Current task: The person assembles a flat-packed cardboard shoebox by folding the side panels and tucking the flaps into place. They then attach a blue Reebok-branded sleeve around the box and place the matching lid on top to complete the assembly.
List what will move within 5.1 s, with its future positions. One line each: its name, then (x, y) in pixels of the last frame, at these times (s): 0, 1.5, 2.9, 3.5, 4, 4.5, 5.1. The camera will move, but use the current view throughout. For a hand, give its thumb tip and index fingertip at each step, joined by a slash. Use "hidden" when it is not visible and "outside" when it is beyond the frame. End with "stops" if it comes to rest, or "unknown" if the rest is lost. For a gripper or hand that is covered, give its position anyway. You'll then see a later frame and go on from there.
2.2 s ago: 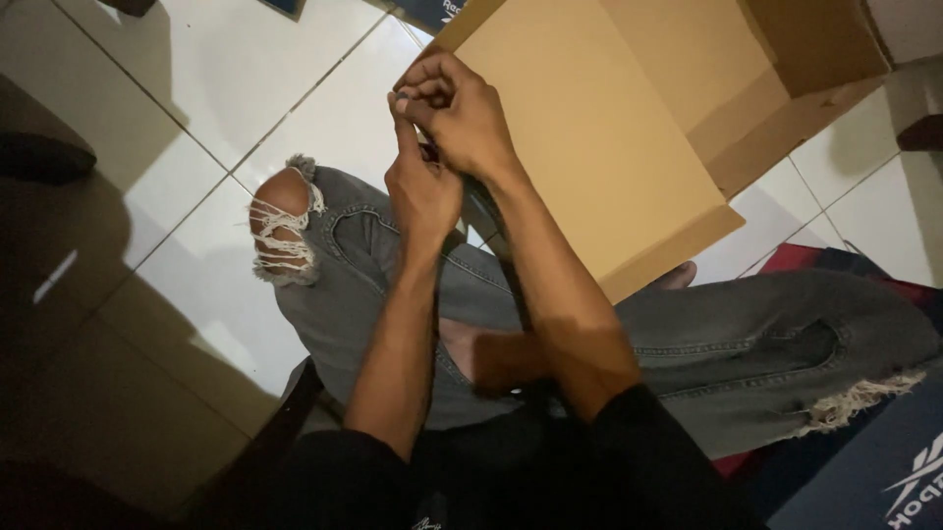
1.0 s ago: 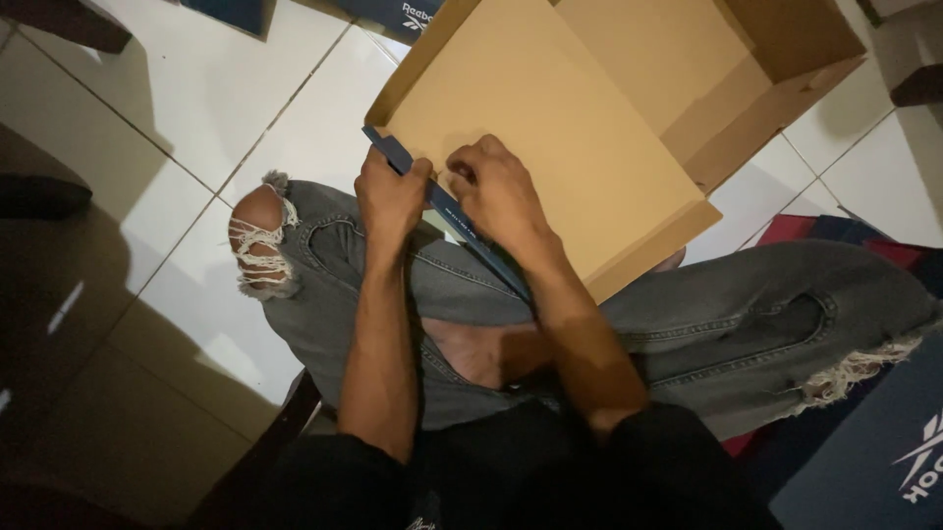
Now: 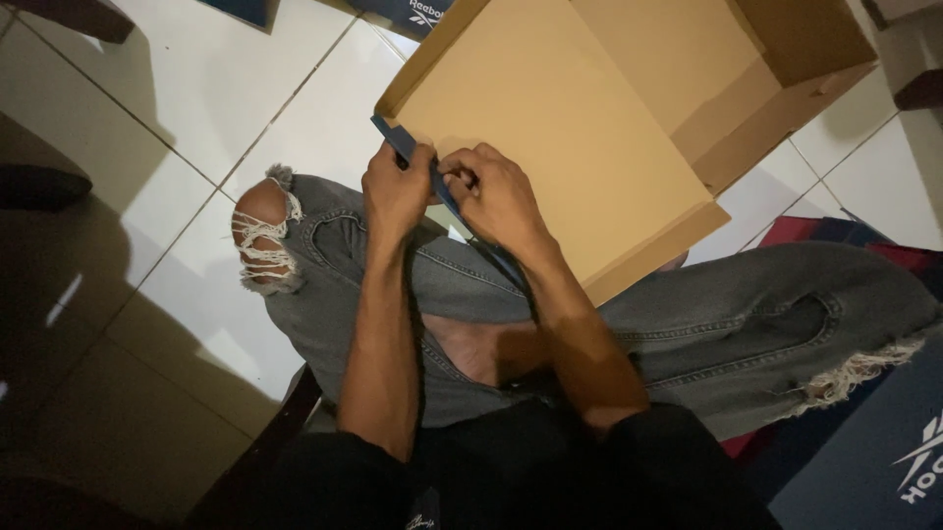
navy Reebok cardboard shoebox with hinged lid: (626, 103) (630, 101) (597, 83) (597, 86) (598, 88) (600, 89) (606, 86)
left hand: (424, 146)/(425, 148) (379, 114)/(386, 91) (453, 203)/(409, 138) (447, 195)/(415, 142) (442, 189)/(428, 151) (443, 176)/(433, 139) (447, 188)/(425, 146)
right hand: (453, 180)/(443, 172) (442, 191)/(436, 165) (460, 241)/(455, 217) (471, 207)/(459, 197) (465, 219)/(455, 203) (455, 234)/(463, 211) (465, 238)/(458, 217)

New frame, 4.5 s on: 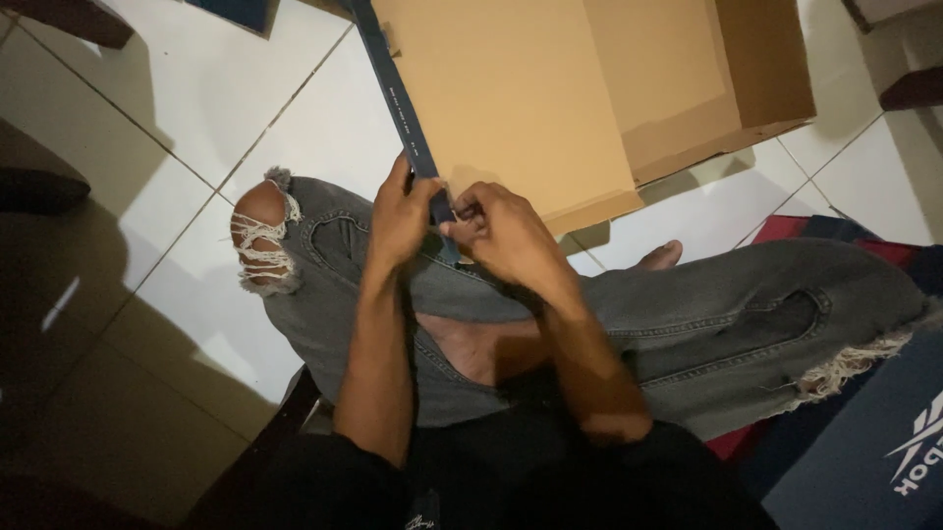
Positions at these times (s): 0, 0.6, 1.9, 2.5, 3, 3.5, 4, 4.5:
navy Reebok cardboard shoebox with hinged lid: (592, 91) (599, 89) (598, 82) (597, 80) (589, 58) (595, 38) (577, 57) (589, 84)
left hand: (439, 178)/(429, 141) (444, 189)/(422, 148) (438, 174)/(402, 124) (435, 177)/(396, 131) (354, 25)/outside outside outside/(362, 22) (382, 84)/(406, 81)
right hand: (451, 234)/(459, 212) (461, 237)/(454, 217) (482, 230)/(479, 224) (500, 246)/(496, 205) (645, 159)/(659, 152) (638, 157)/(629, 190) (651, 156)/(662, 159) (764, 139)/(754, 127)

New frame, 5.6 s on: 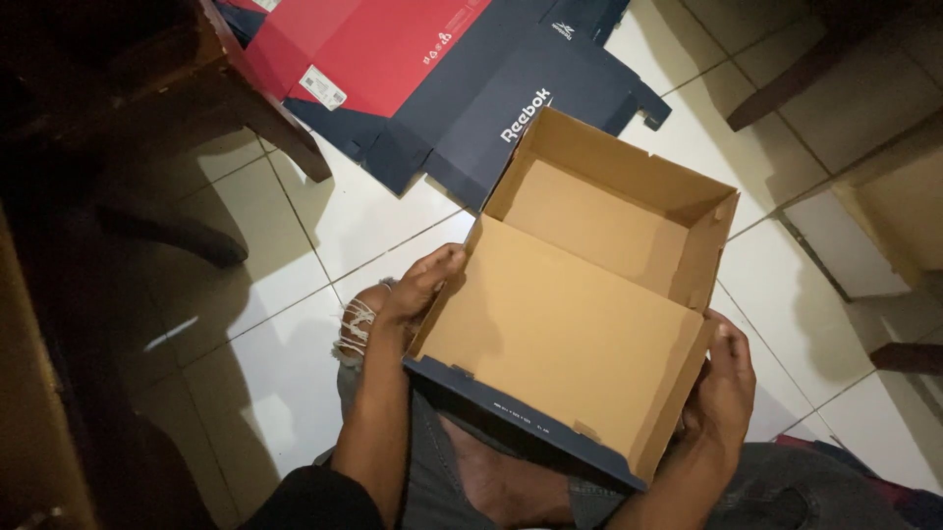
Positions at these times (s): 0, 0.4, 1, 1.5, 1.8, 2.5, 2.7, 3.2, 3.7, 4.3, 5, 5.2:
navy Reebok cardboard shoebox with hinged lid: (582, 287) (584, 289) (583, 289) (536, 265) (515, 239) (530, 212) (531, 209) (552, 204) (574, 239) (582, 260) (582, 249) (576, 248)
left hand: (463, 256)/(468, 261) (475, 269)/(474, 262) (457, 254)/(476, 247) (366, 234)/(423, 214) (356, 243)/(402, 218) (356, 271)/(386, 242) (367, 265)/(398, 229) (455, 259)/(452, 236) (467, 245)/(444, 188) (471, 220)/(466, 184) (469, 241)/(466, 204) (460, 243)/(463, 212)
right hand: (722, 323)/(709, 318) (712, 325)/(709, 319) (715, 324)/(707, 320) (651, 323)/(631, 329) (565, 345)/(552, 353) (472, 332)/(470, 314) (464, 346)/(468, 303) (605, 334)/(619, 338) (677, 311)/(702, 305) (712, 315)/(672, 327) (765, 328)/(698, 306) (721, 304)/(681, 305)

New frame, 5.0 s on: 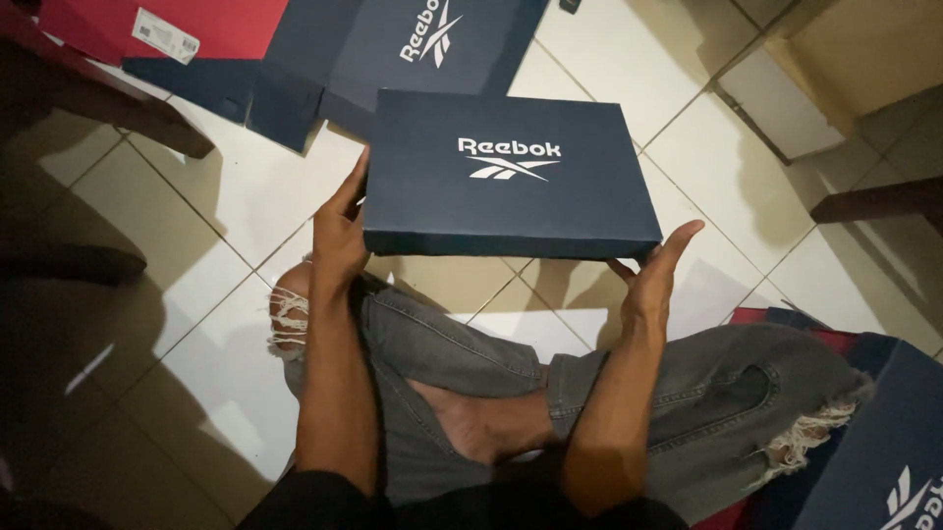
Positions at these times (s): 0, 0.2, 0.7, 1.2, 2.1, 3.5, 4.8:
navy Reebok cardboard shoebox with hinged lid: (507, 177) (501, 176) (498, 178) (495, 180) (494, 182) (514, 214) (498, 218)
left hand: (379, 195)/(364, 151) (371, 198)/(364, 161) (363, 200)/(363, 188) (383, 218)/(366, 198) (386, 220)/(370, 200) (387, 208)/(391, 241) (334, 219)/(345, 202)
right hand: (710, 223)/(641, 210) (662, 205)/(624, 213) (627, 209)/(615, 216) (614, 221)/(609, 231) (605, 223)/(608, 235) (625, 234)/(626, 259) (699, 252)/(646, 221)

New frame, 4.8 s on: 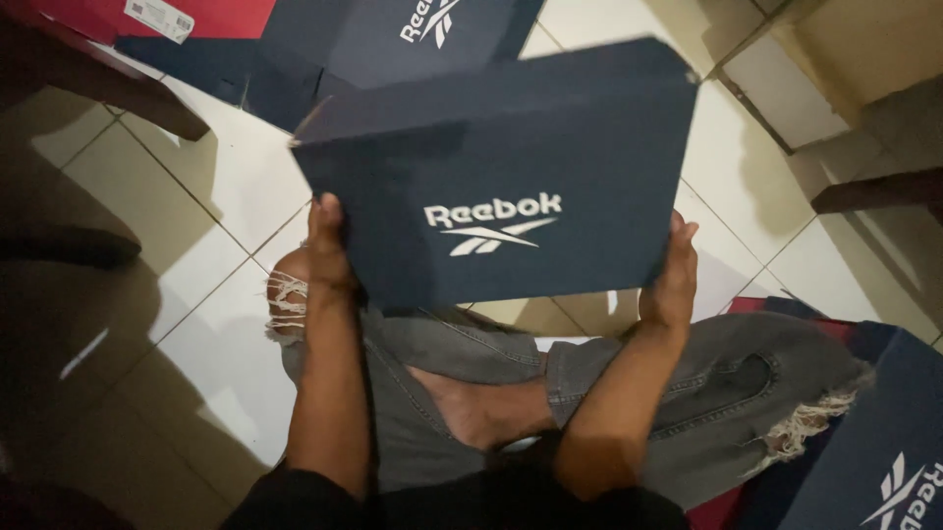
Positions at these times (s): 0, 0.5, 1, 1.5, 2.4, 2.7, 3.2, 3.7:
navy Reebok cardboard shoebox with hinged lid: (498, 191) (490, 193) (486, 167) (493, 147) (535, 135) (536, 138) (603, 159) (545, 141)
left hand: (332, 190)/(343, 174) (317, 186)/(367, 172) (319, 178)/(363, 162) (350, 160)/(364, 157) (475, 107)/(407, 29) (465, 116)/(404, 39) (393, 174)/(386, 132) (398, 177)/(419, 175)
right hand: (700, 226)/(647, 196) (669, 246)/(650, 192) (631, 226)/(662, 181) (561, 230)/(607, 190) (549, 260)/(642, 208) (550, 266)/(628, 215) (650, 252)/(710, 209) (607, 237)/(631, 192)

